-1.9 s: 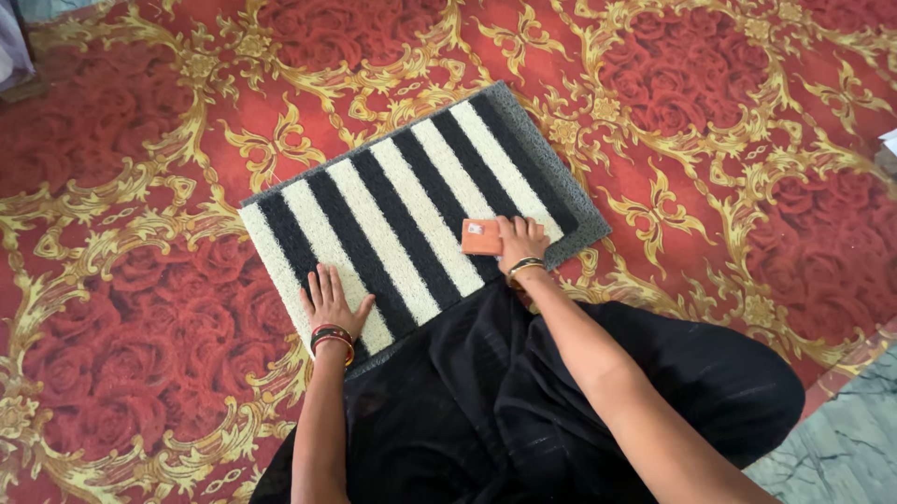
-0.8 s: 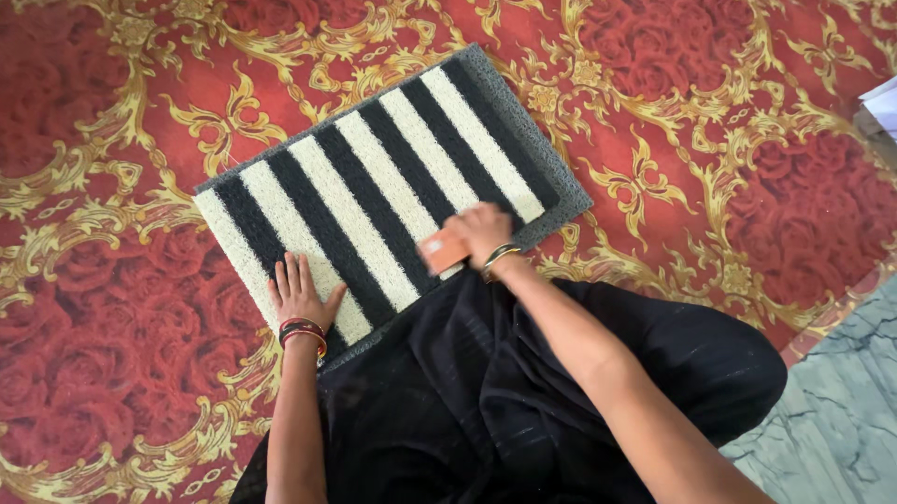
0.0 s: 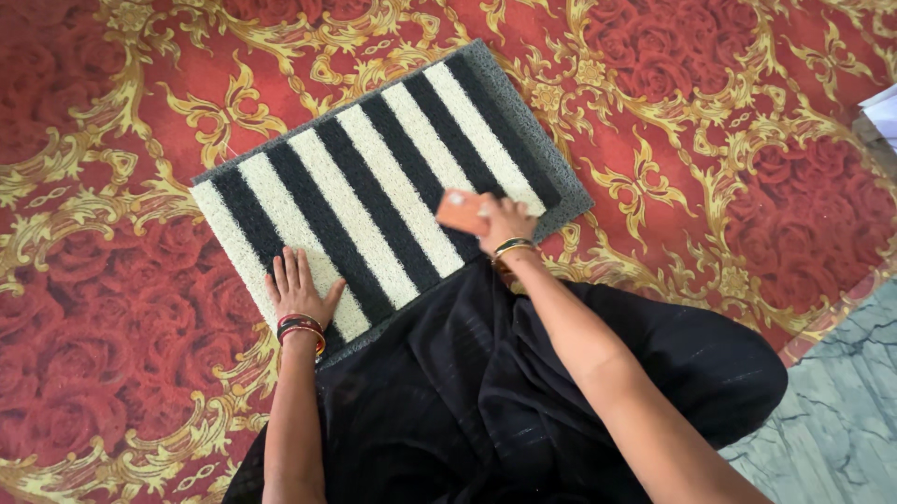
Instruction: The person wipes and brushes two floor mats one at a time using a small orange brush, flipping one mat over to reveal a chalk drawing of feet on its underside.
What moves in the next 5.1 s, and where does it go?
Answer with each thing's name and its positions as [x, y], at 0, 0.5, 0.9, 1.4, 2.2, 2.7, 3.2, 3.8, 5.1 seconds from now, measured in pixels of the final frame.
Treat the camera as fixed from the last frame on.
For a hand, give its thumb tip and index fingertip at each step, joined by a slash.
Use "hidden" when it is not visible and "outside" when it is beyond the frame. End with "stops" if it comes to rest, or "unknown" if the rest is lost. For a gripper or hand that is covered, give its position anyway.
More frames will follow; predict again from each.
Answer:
small orange brush: [469, 214] [431, 257] [439, 202] [446, 193] [394, 221] [438, 191] [436, 193] [419, 168] [216, 216]
left hand: [343, 281]/[297, 248] [342, 277]/[296, 245] [342, 276]/[294, 244] [344, 277]/[296, 245] [345, 278]/[299, 246] [344, 280]/[297, 248] [338, 270]/[294, 244] [360, 267]/[319, 235] [367, 268]/[332, 252]
right hand: [485, 240]/[486, 206] [447, 246]/[419, 232] [433, 240]/[449, 191] [450, 224]/[453, 201] [407, 255]/[404, 216] [437, 233]/[449, 185] [435, 237]/[448, 187] [415, 208]/[428, 163] [263, 247]/[224, 210]

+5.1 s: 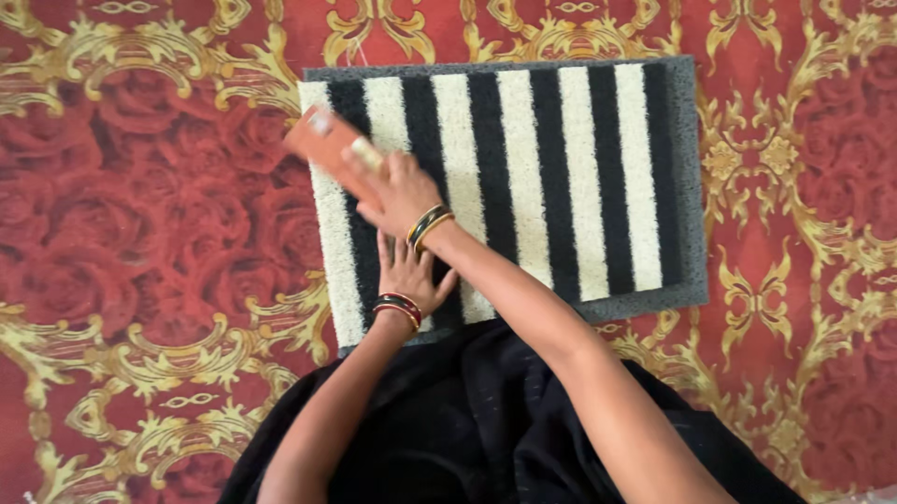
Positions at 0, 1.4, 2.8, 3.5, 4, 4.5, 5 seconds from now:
small orange brush: [336, 151] [675, 93] [630, 230] [576, 228] [514, 233] [649, 243] [484, 250]
left hand: [455, 274]/[425, 234] [459, 266]/[434, 214] [476, 283]/[447, 235] [450, 276]/[426, 223] stops
right hand: [366, 205]/[350, 151] [641, 122]/[693, 93] [589, 252]/[641, 232] [555, 265]/[598, 237] [499, 275]/[530, 246] [614, 265]/[665, 248] [493, 290]/[514, 248]

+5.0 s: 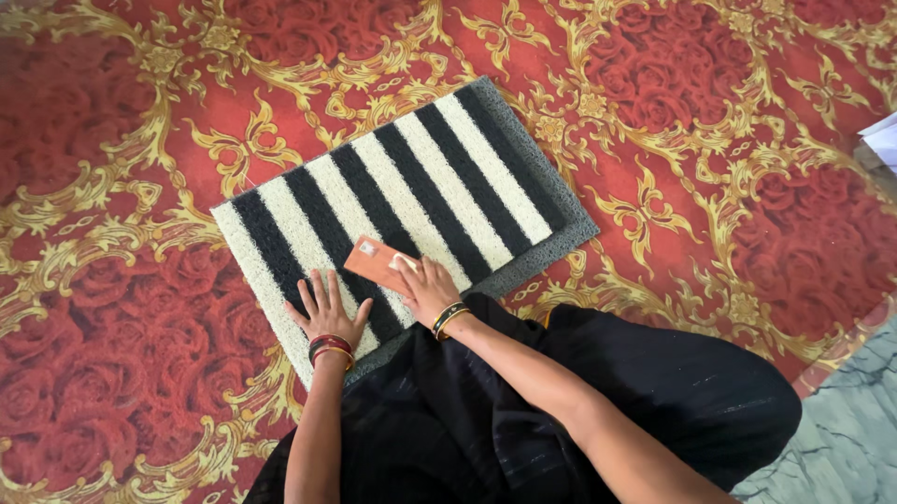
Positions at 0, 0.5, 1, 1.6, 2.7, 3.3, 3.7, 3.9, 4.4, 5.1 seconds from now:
small orange brush: [381, 266] [503, 205] [399, 258] [367, 327] [327, 378] [374, 271] [500, 207] [393, 262] [506, 193] [385, 249]
left hand: [370, 300]/[328, 268] [371, 301]/[329, 270] [367, 302]/[329, 271] [301, 280]/[312, 270] [250, 281]/[260, 272] [277, 281]/[265, 277] [326, 293]/[269, 287] [328, 292]/[270, 285] [325, 291]/[276, 283] [358, 294]/[322, 271]
right hand: [408, 295]/[403, 253] [497, 239]/[521, 207] [425, 284]/[424, 244] [410, 339]/[397, 300] [362, 392]/[333, 360] [405, 296]/[383, 268] [481, 237]/[510, 206] [412, 299]/[421, 279] [493, 221]/[518, 195] [405, 282]/[399, 241]

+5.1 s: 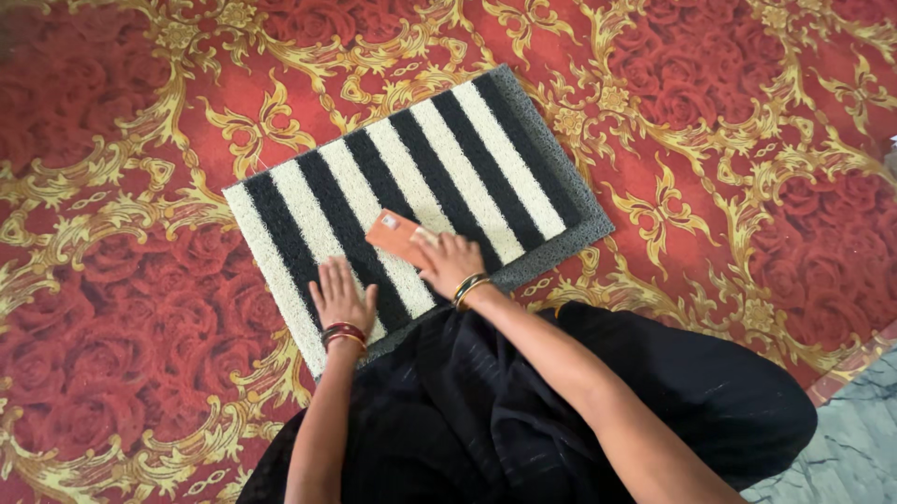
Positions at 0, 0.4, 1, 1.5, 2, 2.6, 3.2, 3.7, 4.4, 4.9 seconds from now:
small orange brush: [402, 239] [510, 191] [425, 239] [524, 203] [418, 239] [405, 246] [554, 194] [405, 246] [416, 224] [521, 159]
left hand: [373, 284]/[337, 259] [384, 285]/[341, 259] [384, 285]/[341, 260] [385, 284]/[344, 258] [386, 284]/[344, 258] [386, 284]/[342, 259] [386, 285]/[343, 259] [387, 285]/[343, 260] [387, 286]/[345, 262] [390, 288]/[393, 255]
right hand: [421, 274]/[417, 232] [494, 228]/[529, 188] [443, 275]/[442, 216] [501, 232]/[540, 208] [437, 271]/[444, 221] [417, 282]/[427, 238] [531, 221]/[577, 198] [425, 284]/[426, 230] [426, 262]/[438, 227] [508, 191]/[537, 163]

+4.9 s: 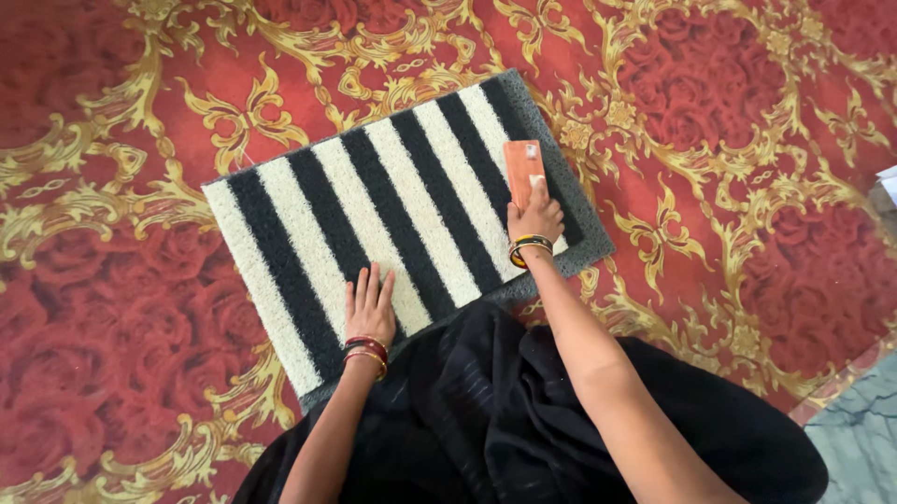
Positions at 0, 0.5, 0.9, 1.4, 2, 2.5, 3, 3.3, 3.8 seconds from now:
small orange brush: [527, 175] [315, 240] [480, 128] [233, 223] [548, 112] [440, 201] [550, 207] [498, 223] [384, 248]
left hand: [385, 303]/[390, 269] [389, 306]/[380, 275] [404, 303]/[389, 268] [413, 302]/[392, 265] [408, 300]/[393, 263] [414, 298]/[398, 262] [421, 299]/[407, 266] [412, 285]/[398, 261] [422, 268]/[367, 244]
right hand: [511, 207]/[543, 180] [348, 271]/[340, 233] [473, 158]/[491, 124] [272, 249]/[254, 209] [528, 130]/[564, 115] [435, 244]/[453, 219] [523, 237]/[563, 210] [477, 257]/[523, 222] [420, 268]/[420, 236]

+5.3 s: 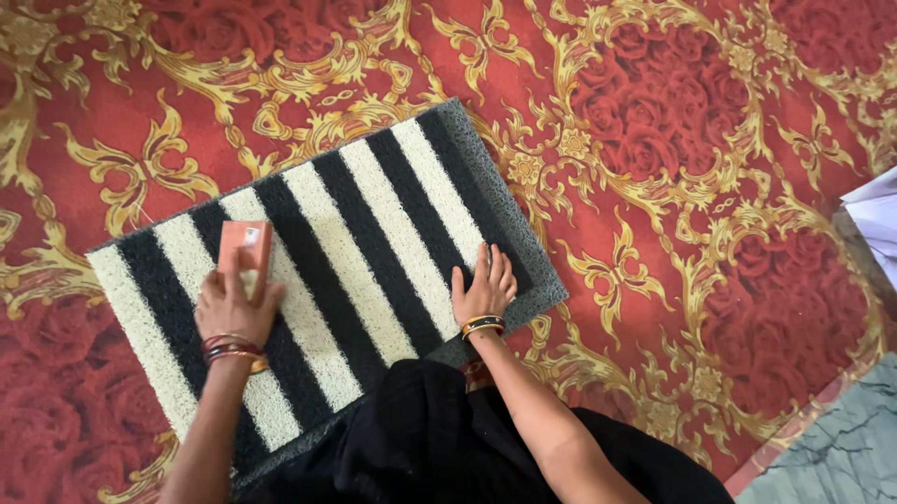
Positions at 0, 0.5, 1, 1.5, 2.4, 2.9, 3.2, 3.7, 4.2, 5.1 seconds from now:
small orange brush: [244, 258] [391, 286] [200, 243] [369, 193] [319, 354] [261, 226] [400, 270] [233, 271] [250, 310] [273, 292]
left hand: [282, 284]/[238, 252] [394, 320]/[388, 276] [238, 268]/[189, 236] [375, 220]/[366, 195] [323, 385]/[319, 349] [289, 262]/[251, 246] [398, 307]/[402, 272] [255, 306]/[229, 285] [263, 350]/[263, 308] [271, 288]/[239, 279]
right hand: [456, 270]/[485, 244] [459, 269]/[486, 244] [457, 269]/[484, 242] [454, 269]/[481, 244] [440, 269]/[468, 244] [441, 271]/[469, 245] [439, 271]/[467, 246] [436, 267]/[464, 243] [434, 253]/[459, 229] [284, 297]/[290, 255]

